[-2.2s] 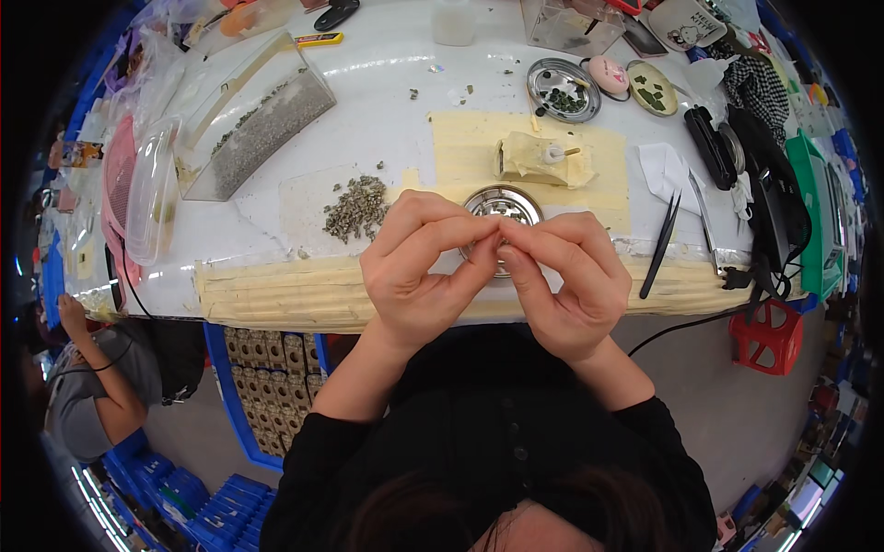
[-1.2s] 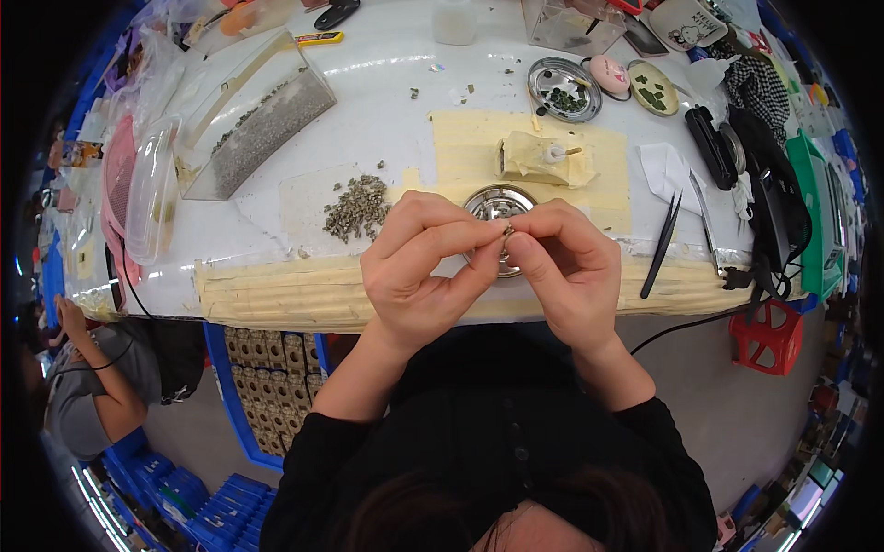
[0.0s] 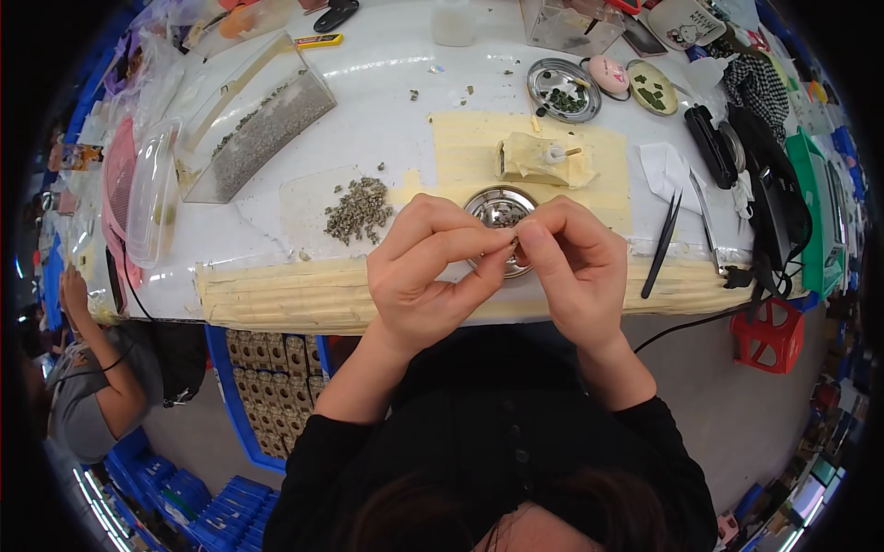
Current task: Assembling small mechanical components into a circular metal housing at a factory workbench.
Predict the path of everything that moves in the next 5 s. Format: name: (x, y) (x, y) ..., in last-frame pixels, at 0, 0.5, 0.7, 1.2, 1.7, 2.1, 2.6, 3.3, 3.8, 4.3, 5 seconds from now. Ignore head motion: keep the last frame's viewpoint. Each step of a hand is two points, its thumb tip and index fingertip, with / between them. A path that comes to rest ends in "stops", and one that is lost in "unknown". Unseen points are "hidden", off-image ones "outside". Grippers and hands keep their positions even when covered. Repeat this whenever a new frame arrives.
small metal component: (515, 239) (502, 229) (504, 226) (502, 226) (500, 228) (505, 227) (504, 228) (502, 226) stops
right hand: (518, 232)/(517, 237) (516, 261)/(513, 243) (515, 243)/(512, 218) (516, 247)/(513, 221) (515, 256)/(512, 229) (517, 250)/(513, 223) (515, 245)/(511, 214) (513, 257)/(509, 223) (515, 242)/(512, 208) (513, 245)/(502, 214) (514, 248)/(507, 214)

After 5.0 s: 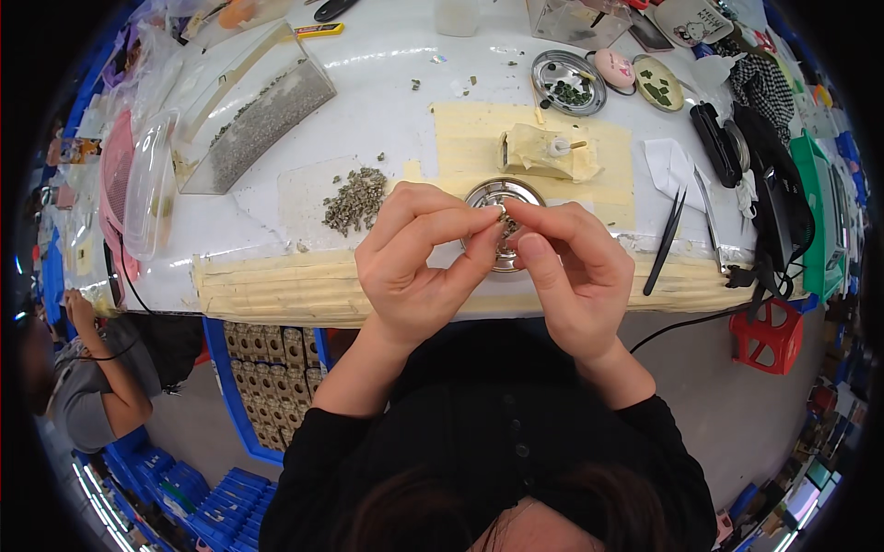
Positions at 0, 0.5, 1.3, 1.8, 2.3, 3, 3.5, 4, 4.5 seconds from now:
small metal component: (503, 214) (504, 215) (517, 231) hidden hidden hidden hidden hidden hidden
left hand: (491, 226)/(488, 210) (489, 227)/(491, 210) (500, 238)/(505, 227) (379, 203)/(379, 183) (378, 158)/(372, 153) (485, 250)/(489, 233) (494, 246)/(497, 228) (498, 248)/(500, 228) (498, 257)/(499, 238)
right hand: (517, 242)/(511, 207) (520, 240)/(510, 207) (591, 225)/(576, 201) (602, 228)/(586, 207) (585, 235)/(568, 216) (516, 249)/(506, 234) (520, 245)/(515, 229) (519, 245)/(514, 235) (517, 245)/(509, 247)

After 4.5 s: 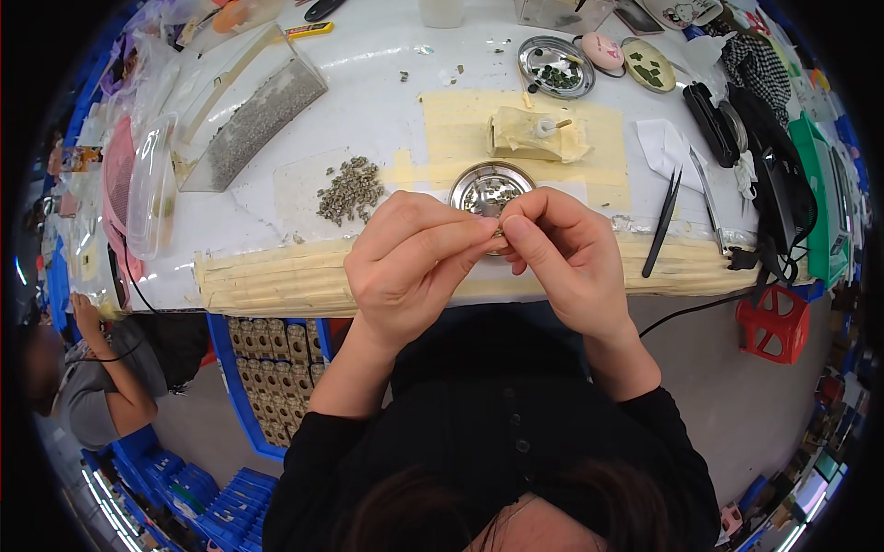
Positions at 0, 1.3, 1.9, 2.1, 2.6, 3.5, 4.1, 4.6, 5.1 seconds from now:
small metal component: (499, 230) (495, 219) (489, 217) (494, 208) (497, 185) (510, 192) (510, 193) (499, 190) (497, 196)
thin wooden glue applicator stick: (561, 124) (561, 124) (561, 124) (561, 124) (562, 124) (547, 180) (551, 178) (562, 118) (562, 122)
left hand: (489, 240)/(487, 219) (480, 225)/(479, 212) (479, 225)/(476, 211) (480, 219)/(477, 202) (488, 194)/(486, 177) (496, 201)/(496, 184) (495, 201)/(494, 184) (487, 198)/(484, 182) (486, 203)/(483, 187)
right hand: (507, 226)/(500, 229) (518, 229)/(501, 210) (521, 228)/(513, 201) (573, 185)/(572, 162) (570, 135)/(578, 121) (570, 174)/(561, 166) (583, 167)/(570, 160) (575, 121)/(586, 103) (514, 208)/(499, 193)

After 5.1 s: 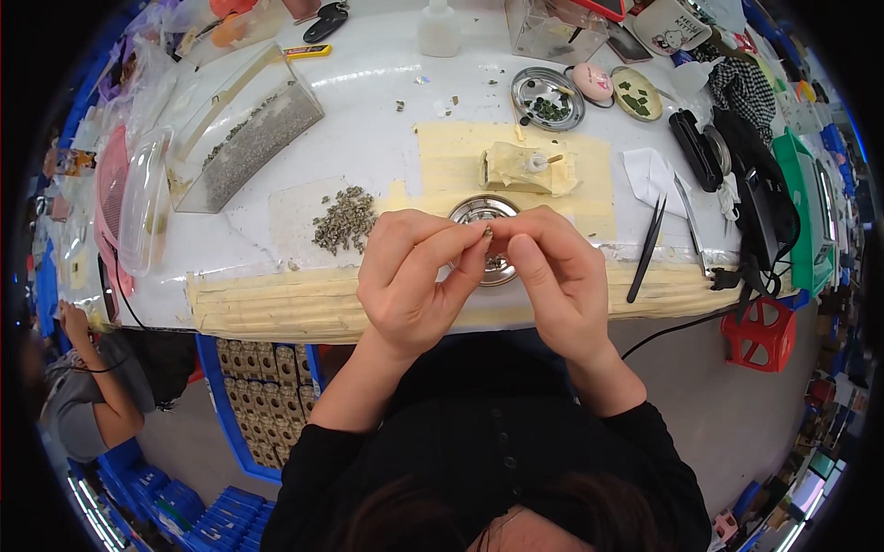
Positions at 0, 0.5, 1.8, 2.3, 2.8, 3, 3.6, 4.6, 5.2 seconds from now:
small metal component: (489, 230) (500, 243) (502, 254) (504, 255) (504, 259) (502, 260) (500, 249) (502, 262) (500, 249)
left hand: (478, 237)/(477, 223) (486, 248)/(489, 236) (491, 252)/(490, 245) (489, 254)/(491, 248) (489, 261)/(491, 253) (486, 261)/(488, 254) (487, 252)/(488, 246) (484, 266)/(488, 256) (488, 252)/(490, 245)
right hand: (506, 243)/(491, 228) (505, 245)/(503, 239) (512, 258)/(503, 246) (508, 256)/(510, 251) (515, 249)/(500, 253) (513, 249)/(496, 256) (505, 257)/(511, 248) (512, 250)/(492, 256) (509, 255)/(512, 244)

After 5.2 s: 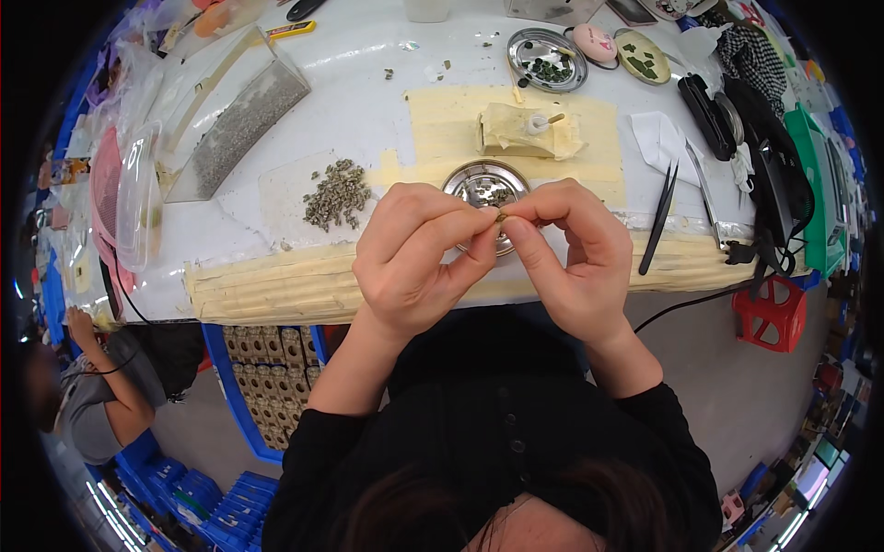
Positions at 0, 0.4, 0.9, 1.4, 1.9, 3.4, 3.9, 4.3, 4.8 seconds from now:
small metal component: (500, 217) (504, 228) (504, 230) (501, 222) (479, 225) (463, 243) (465, 238) stops
left hand: (488, 221)/(488, 213) (484, 235)/(491, 219) (485, 236)/(491, 223) (491, 236)/(488, 216) (469, 235)/(466, 224) (450, 262)/(446, 239) (452, 246)/(447, 235) (457, 249)/(449, 238) (454, 249)/(452, 227)
right hand: (510, 223)/(513, 212) (516, 223)/(502, 224) (516, 223)/(496, 228) (510, 225)/(506, 219) (484, 236)/(495, 227) (471, 246)/(475, 237) (480, 240)/(481, 229) (478, 242)/(480, 236) (483, 233)/(483, 224)

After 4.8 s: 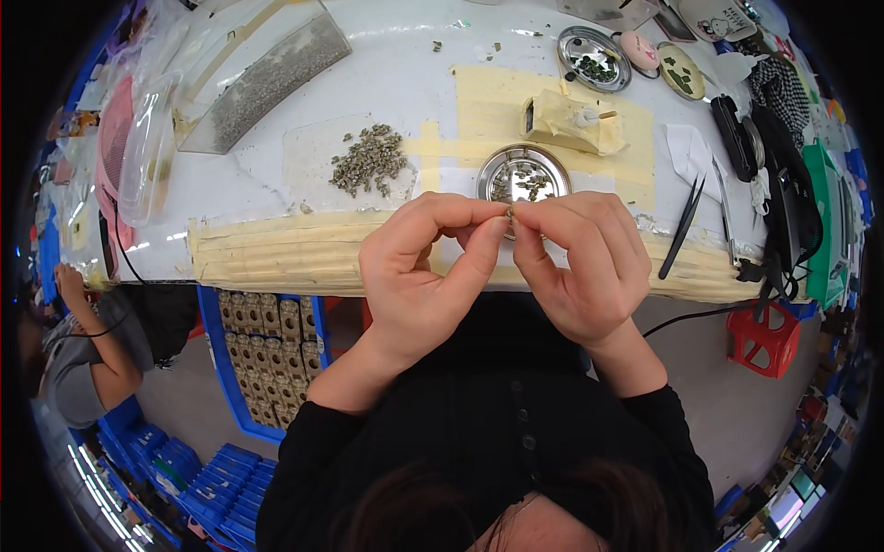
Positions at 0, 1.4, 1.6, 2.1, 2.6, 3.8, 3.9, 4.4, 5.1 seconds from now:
small metal component: (510, 214) (510, 208) (510, 205) (517, 206) (513, 208) (511, 206) (519, 206) (516, 197) (524, 228)
left hand: (492, 229)/(493, 206) (497, 223)/(506, 206) (495, 220)/(504, 203) (502, 220)/(501, 201) (500, 224)/(499, 205) (498, 222)/(499, 202) (500, 222)/(503, 203) (505, 217)/(507, 196) (509, 237)/(517, 224)
right hand: (524, 216)/(530, 206) (524, 219)/(528, 200) (526, 220)/(526, 197) (526, 214)/(536, 202) (529, 216)/(535, 204) (524, 214)/(531, 204) (529, 213)/(537, 202) (533, 221)/(534, 196) (537, 237)/(538, 220)

